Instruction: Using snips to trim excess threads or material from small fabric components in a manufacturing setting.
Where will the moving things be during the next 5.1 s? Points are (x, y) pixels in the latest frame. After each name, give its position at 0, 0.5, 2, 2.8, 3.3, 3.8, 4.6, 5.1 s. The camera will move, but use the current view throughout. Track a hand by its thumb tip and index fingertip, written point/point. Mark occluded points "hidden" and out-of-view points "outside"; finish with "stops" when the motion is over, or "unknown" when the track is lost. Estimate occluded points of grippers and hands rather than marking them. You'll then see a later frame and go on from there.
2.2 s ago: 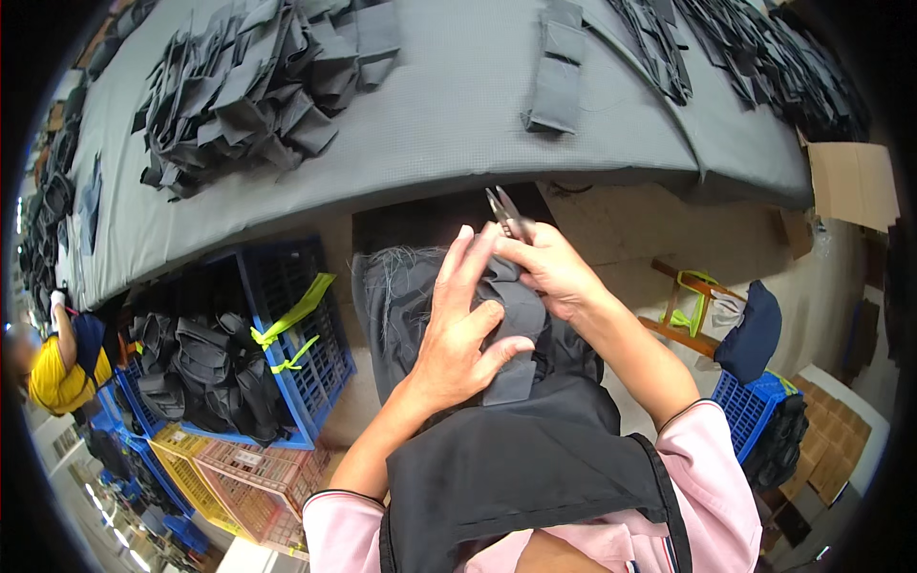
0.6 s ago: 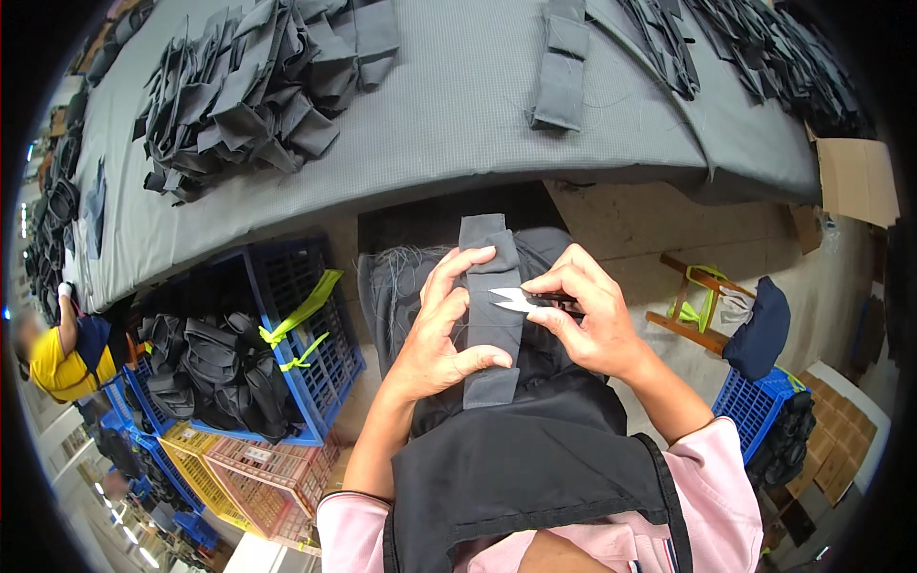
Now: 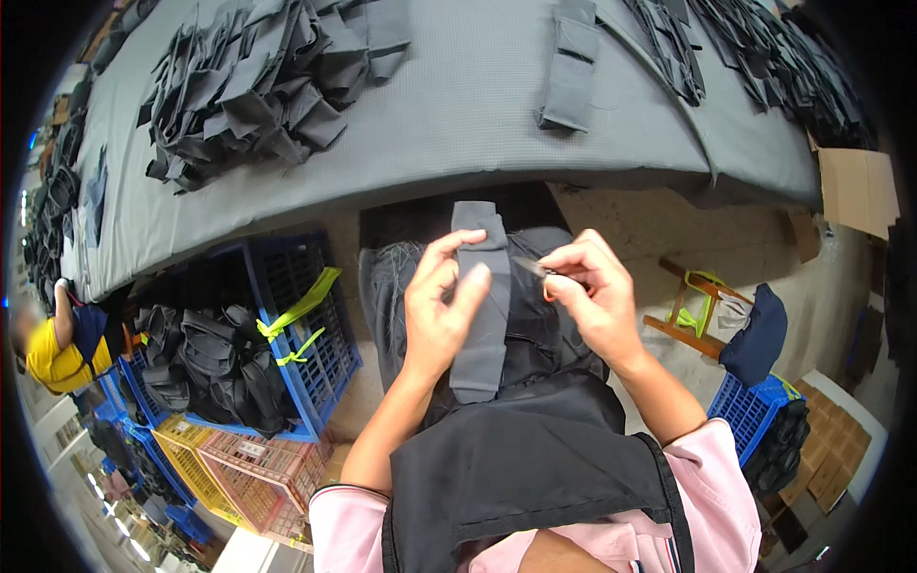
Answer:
thread snips with orange cord: (546, 272) (525, 368) (523, 268) (508, 270) (507, 270) (521, 280) (447, 221) (475, 273)
gray sewn fabric strap: (483, 302) (481, 284) (482, 284) (471, 279) (474, 281) (478, 267) (415, 250) (415, 265)
left hand: (485, 277)/(463, 295) (453, 226)/(457, 260) (480, 281)/(473, 299) (484, 286)/(470, 300) (486, 291)/(470, 304) (477, 264)/(480, 288) (410, 263)/(400, 266) (395, 263)/(393, 287)
right hand: (546, 282)/(547, 271) (522, 350)/(503, 315) (528, 284)/(535, 259) (511, 280)/(515, 259) (511, 279)/(512, 260) (509, 284)/(487, 257) (429, 230)/(438, 236) (453, 283)/(466, 279)

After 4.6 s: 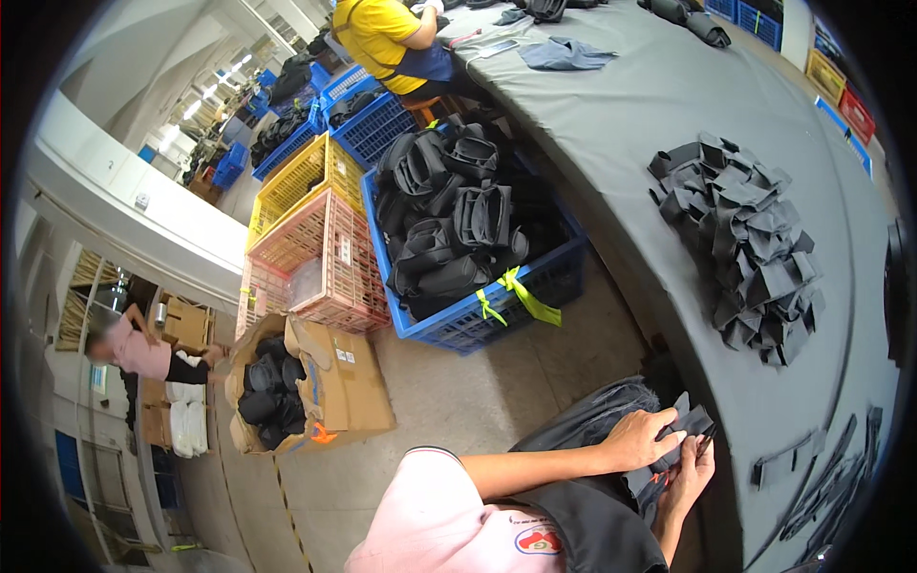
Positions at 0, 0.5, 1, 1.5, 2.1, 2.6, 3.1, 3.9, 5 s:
thread snips with orange cord: (704, 444) (675, 473) (687, 481) (675, 510) (682, 518) (681, 515) (677, 518) (669, 515) hidden
gray sewn fabric strap: (682, 431) (676, 436) (682, 455) (668, 475) (676, 475) (675, 479) (673, 479) (671, 490) (675, 498)
left hand: (680, 434)/(667, 423) (683, 427)/(658, 426) (687, 454)/(671, 445) (690, 457)/(681, 457) (696, 458)/(692, 459) (695, 463)/(682, 467) (693, 458)/(665, 461) (691, 471)/(661, 470) (672, 495)/(661, 497)
right hand: (696, 436)/(692, 441) (664, 462)/(670, 469) (678, 470)/(674, 488) (667, 504)/(672, 499) (673, 516)/(691, 512) (674, 514)/(687, 511) (671, 518)/(685, 515) (661, 518)/(677, 516) (688, 510)/(686, 510)

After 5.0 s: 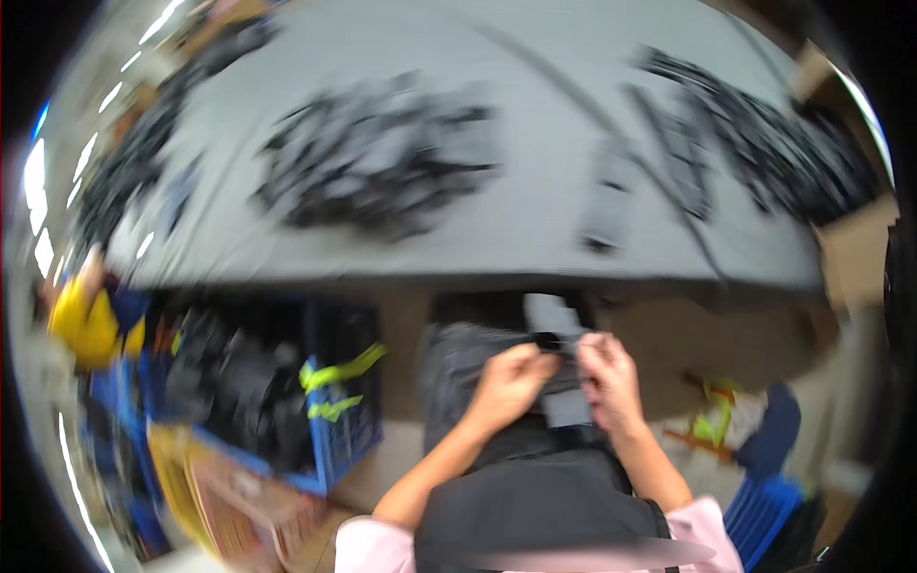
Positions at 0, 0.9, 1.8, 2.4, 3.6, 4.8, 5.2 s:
thread snips with orange cord: hidden (604, 351) (606, 338) (591, 335) (580, 337) (588, 328) (691, 317)
gray sewn fabric strap: (559, 358) (552, 364) (562, 365) (553, 351) (542, 363) (528, 357) (527, 357)
left hand: (551, 363)/(547, 375) (534, 391)/(534, 395) (531, 411)/(557, 388) (539, 317)/(541, 298) (524, 308)/(523, 301) (527, 327)/(544, 322) (521, 321)/(545, 324)
right hand: (584, 348)/(585, 347) (578, 359)/(575, 354) (580, 353)/(587, 338) (568, 349)/(578, 340) (558, 353)/(563, 340) (566, 339)/(573, 346) (672, 313)/(663, 306)

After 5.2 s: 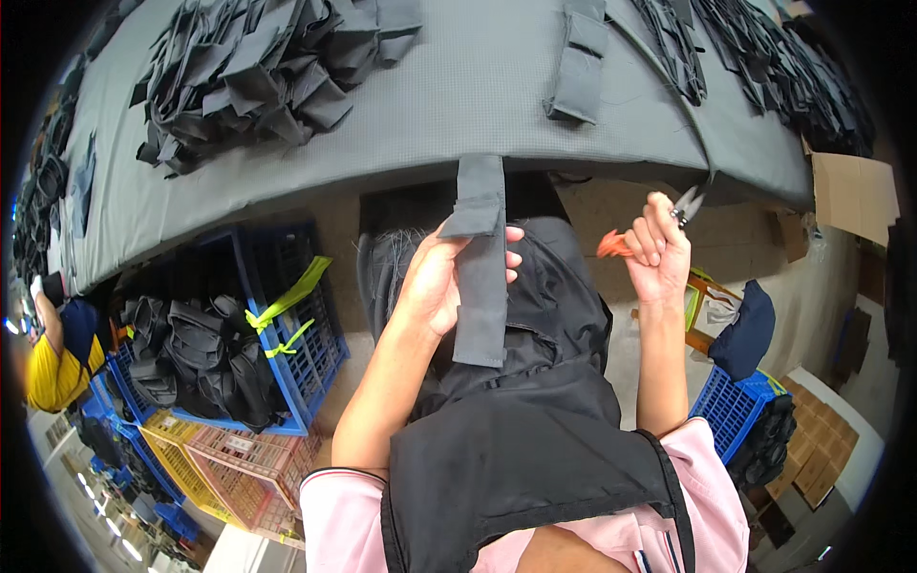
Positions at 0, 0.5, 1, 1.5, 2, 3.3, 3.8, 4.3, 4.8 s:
thread snips with orange cord: (682, 212) (628, 219) (562, 228) (598, 285) (624, 97) (538, 152) (568, 142) (560, 157) (542, 145)
gray sewn fabric strap: (481, 262) (503, 252) (509, 243) (512, 261) (222, 6) (241, 44) stops
gray sewn fabric strap: (579, 60) (579, 60) (579, 60) (579, 60) (579, 60) (484, 103) (522, 115) (511, 167) (496, 147)
left hand: (468, 220)/(499, 220) (483, 211)/(505, 200) (494, 208)/(503, 199) (502, 260)/(521, 201) outside (518, 127)/(456, 78) (524, 169)/(496, 100) (493, 193)/(473, 149) (464, 190)/(458, 147)
right hand: (658, 205)/(647, 195) (521, 281)/(510, 254) (542, 240)/(545, 265) (562, 303)/(533, 307) (597, 88)/(602, 73) (512, 166)/(504, 132) (536, 156)/(536, 131) (544, 192)/(532, 153) (529, 176)/(511, 138)

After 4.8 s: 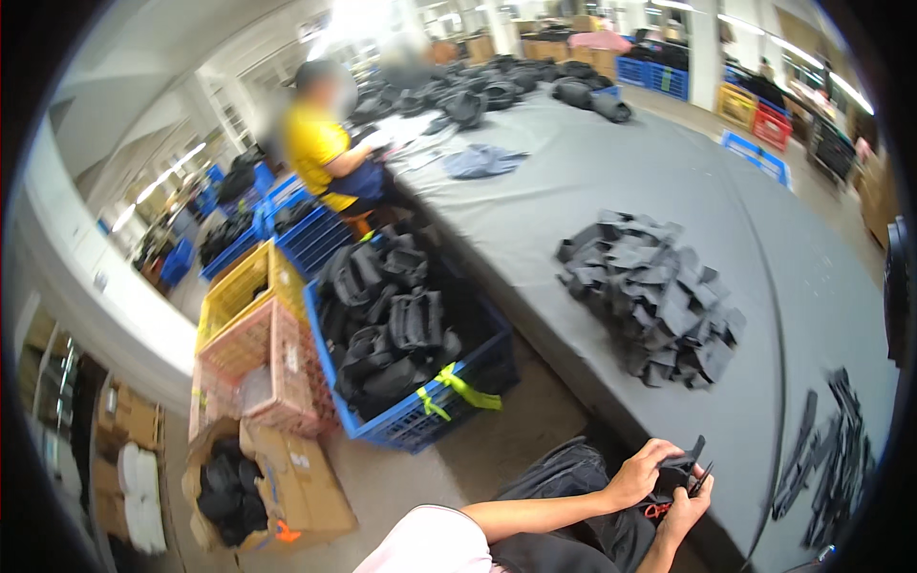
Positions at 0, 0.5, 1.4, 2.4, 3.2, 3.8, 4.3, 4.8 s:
thread snips with orange cord: (698, 484) (681, 455) (650, 504) (646, 507) (627, 509) (643, 516) (653, 520) (638, 529)
gray sewn fabric strap: (678, 468) (659, 456) (598, 506) (596, 507) (589, 512) (592, 514) (613, 506) (625, 502)
left hand: (655, 470)/(676, 451) (640, 455)/(645, 443) (634, 464)/(623, 484) (640, 471)/(627, 493) (639, 478)/(620, 501) (639, 480)/(621, 504) (640, 482)/(632, 489) (614, 515)/(632, 495)
right hand: (678, 493)/(691, 469) (667, 472)/(671, 446) (642, 512)/(658, 491) (641, 514)/(650, 498) (639, 519)/(638, 505) (635, 522)/(638, 511) (641, 531)/(656, 509) (641, 522)/(648, 508)

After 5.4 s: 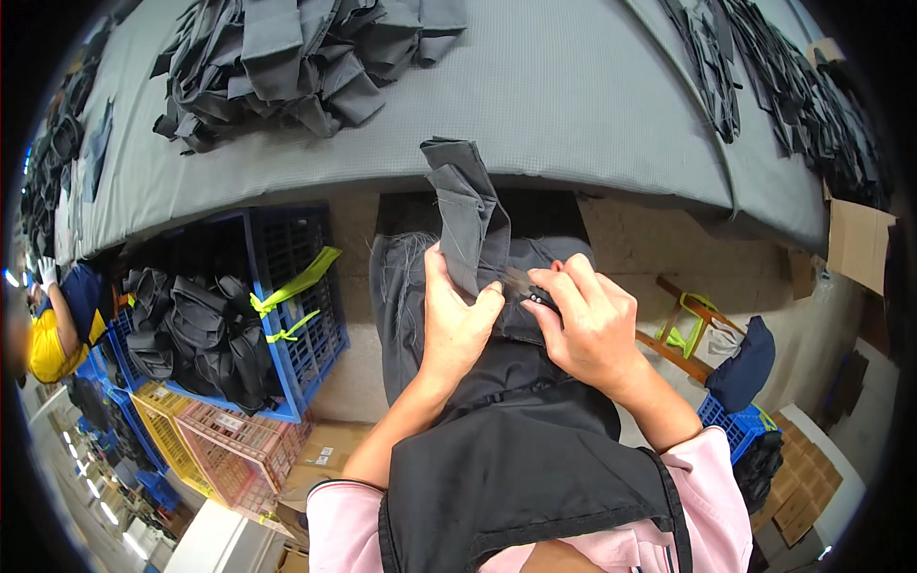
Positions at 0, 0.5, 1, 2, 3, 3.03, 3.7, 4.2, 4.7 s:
thread snips with orange cord: (533, 291) (532, 289) (539, 258) (498, 325) (501, 283) (500, 282) (535, 277) (536, 279) (536, 291)
gray sewn fabric strap: (471, 229) (475, 227) (454, 240) (449, 242) (454, 235) (455, 234) (457, 234) (461, 237) (464, 240)
left hand: (496, 286)/(467, 236) (498, 282)/(465, 236) (483, 254)/(482, 216) (418, 237)/(479, 216) (436, 249)/(480, 217) (437, 249)/(481, 217) (430, 245)/(469, 214) unknown
right hand: (534, 306)/(540, 276) (534, 303)/(537, 279) (530, 274)/(537, 247) (506, 333)/(507, 317) (504, 297)/(510, 277) (505, 296)/(510, 277) (527, 286)/(539, 265) (529, 290)/(541, 267) (529, 298)/(542, 275)

